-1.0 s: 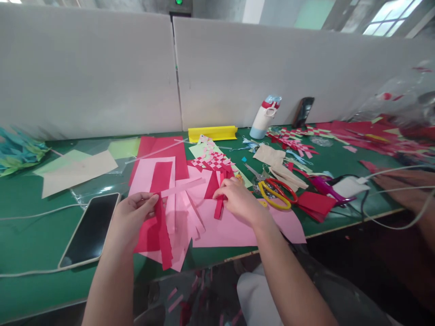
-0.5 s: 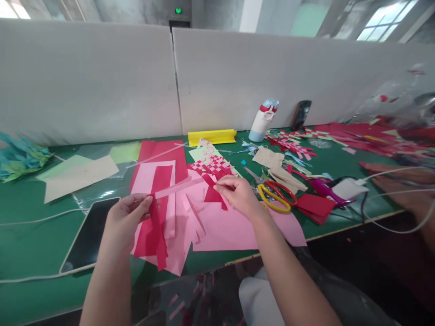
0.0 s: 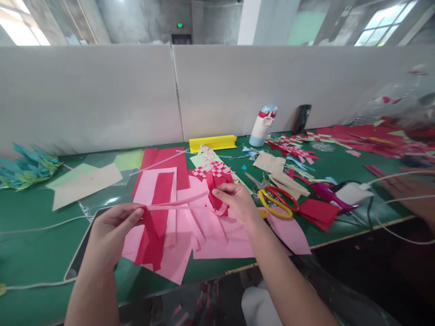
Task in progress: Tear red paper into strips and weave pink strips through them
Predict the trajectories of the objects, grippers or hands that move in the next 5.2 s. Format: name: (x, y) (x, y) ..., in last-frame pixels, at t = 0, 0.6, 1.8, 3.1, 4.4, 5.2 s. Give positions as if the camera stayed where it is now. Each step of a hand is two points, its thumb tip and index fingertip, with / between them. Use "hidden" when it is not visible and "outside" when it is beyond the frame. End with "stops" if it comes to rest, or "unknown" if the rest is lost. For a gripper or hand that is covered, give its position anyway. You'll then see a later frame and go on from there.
red and pink paper strip weave: (151, 226) (152, 226) (156, 224) (189, 218) (193, 217) (159, 212)
red paper strip: (213, 194) (213, 194) (207, 208) (197, 220) (203, 230) (169, 219)
left hand: (142, 211)/(140, 208) (143, 211)/(140, 210) (150, 208)/(146, 206) (179, 195)/(178, 197) (186, 200)/(185, 200) (148, 194)/(144, 197)
right hand: (212, 191)/(213, 192) (211, 195)/(212, 194) (203, 203)/(202, 202) (191, 208)/(191, 210) (190, 205)/(189, 204) (204, 208)/(205, 211)

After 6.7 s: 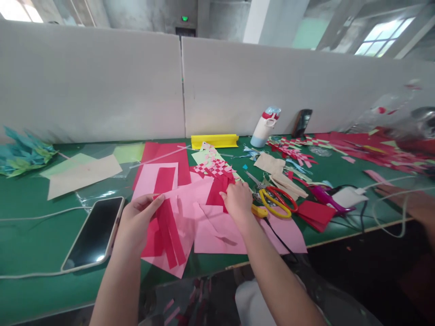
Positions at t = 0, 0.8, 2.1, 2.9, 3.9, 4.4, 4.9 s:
red and pink paper strip weave: (168, 217) (172, 217) (166, 215) (168, 217) (184, 215) stops
red paper strip: (175, 232) (179, 230) (173, 227) (176, 229) (191, 226) (189, 226) (187, 223)
red paper strip: (225, 191) (223, 189) (215, 185) (207, 196) (191, 207) (186, 210) (187, 213)
left hand: (165, 196)/(163, 198) (169, 195)/(166, 199) (163, 194)/(159, 197) (165, 196)/(163, 197) (177, 196)/(176, 198) (176, 195)/(174, 200) (173, 193)/(172, 196)
right hand: (223, 192)/(228, 191) (220, 182)/(221, 186) (213, 185)/(213, 187) (206, 191)/(206, 193) (190, 198)/(190, 203) (187, 201)/(189, 207) (186, 203)/(193, 210)

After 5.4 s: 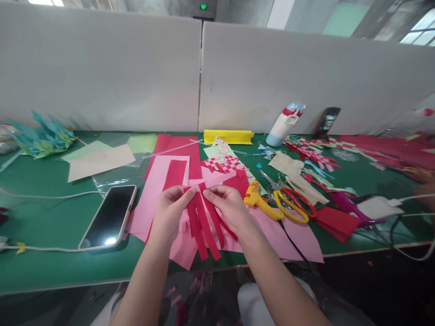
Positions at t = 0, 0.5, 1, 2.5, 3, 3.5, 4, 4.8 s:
red and pink paper strip weave: (203, 212) (203, 215) (197, 210) (178, 202) (177, 202) (182, 207) (202, 216) (206, 212)
red paper strip: (207, 228) (208, 231) (202, 226) (183, 215) (182, 215) (186, 220) hidden hidden
red paper strip: (215, 214) (211, 212) (207, 213) (190, 202) (188, 203) (191, 211) (209, 216) (213, 214)
left hand: (195, 188)/(194, 196) (198, 189)/(197, 192) (192, 187)/(188, 189) (169, 180)/(164, 182) (167, 180)/(162, 180) (178, 183)/(175, 185) (202, 191)/(201, 191) (205, 196)/(201, 204)
right hand: (203, 191)/(205, 192) (201, 193)/(202, 196) (194, 206)/(197, 201) (197, 209)/(199, 213) (194, 213)/(194, 218) (198, 202)/(196, 210) (205, 190)/(205, 192) (208, 188)/(209, 191)

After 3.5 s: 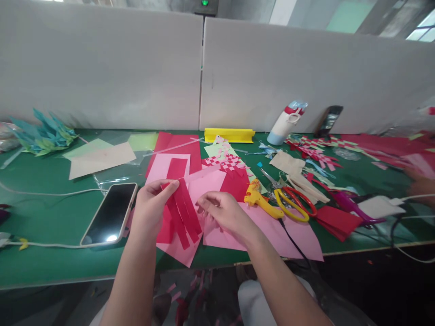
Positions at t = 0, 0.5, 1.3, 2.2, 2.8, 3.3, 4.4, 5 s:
red and pink paper strip weave: (182, 205) (202, 214) (207, 210) stops
red paper strip: (191, 208) (209, 214) (214, 212) (212, 212) (215, 216) hidden hidden hidden
left hand: (179, 181)/(176, 182) (203, 189)/(201, 189) (206, 194)/(202, 202) (204, 192)/(203, 199) (205, 193)/(197, 204) (200, 190)/(198, 193) (201, 189)/(199, 194) (203, 189)/(200, 196)
right hand: (198, 199)/(197, 208) (206, 188)/(206, 190) (209, 186)/(209, 189) (211, 183)/(212, 192) (204, 189)/(206, 191) (208, 186)/(209, 189) (207, 187)/(206, 190) (207, 185)/(205, 191)

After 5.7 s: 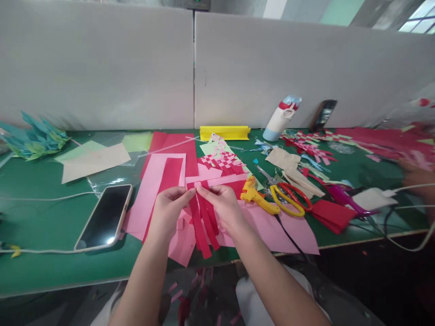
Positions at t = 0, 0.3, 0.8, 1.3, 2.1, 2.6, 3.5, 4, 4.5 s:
red and pink paper strip weave: (203, 209) (201, 208) (199, 204) (196, 204) (124, 224) (149, 238) (185, 217) stops
bunch of pink paper strips: (184, 219) (184, 219) (184, 219) (184, 219) (174, 207) (195, 207) (227, 187) (189, 253) (202, 286)
left hand: (197, 189)/(194, 194) (194, 189)/(192, 193) (191, 185)/(187, 189) (187, 184)/(186, 185) (109, 193)/(106, 195) (142, 201)/(142, 205) (162, 190)/(159, 184) (184, 282)/(187, 238) (178, 290)/(175, 312)
right hand: (199, 187)/(196, 190) (196, 189)/(197, 190) (196, 192)/(192, 196) (186, 217)/(187, 214) (176, 212)/(186, 209) (197, 213)/(209, 209) (227, 185)/(232, 199) (197, 267)/(217, 281) (211, 251)/(216, 274)

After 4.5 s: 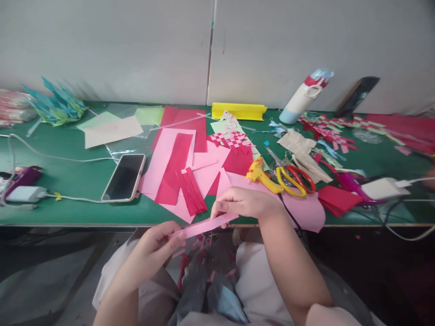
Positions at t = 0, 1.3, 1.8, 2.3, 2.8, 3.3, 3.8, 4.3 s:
bunch of pink paper strips: (203, 226) (194, 206) (193, 208) (188, 204) (185, 199) (183, 199) (188, 198) (189, 205)
left hand: (183, 234)/(181, 249) (182, 209)/(181, 217) (176, 209)/(175, 217) (170, 204)/(170, 212) (165, 201)/(164, 209) (164, 203)/(163, 209) (170, 205)/(169, 211) (172, 208)/(169, 215)
right hand: (213, 207)/(215, 227) (210, 196)/(208, 195) (220, 194)/(210, 193) (218, 211)/(216, 208) (205, 214)/(209, 208) (203, 195)/(209, 205) (208, 197)/(211, 203) (211, 203)/(213, 211)

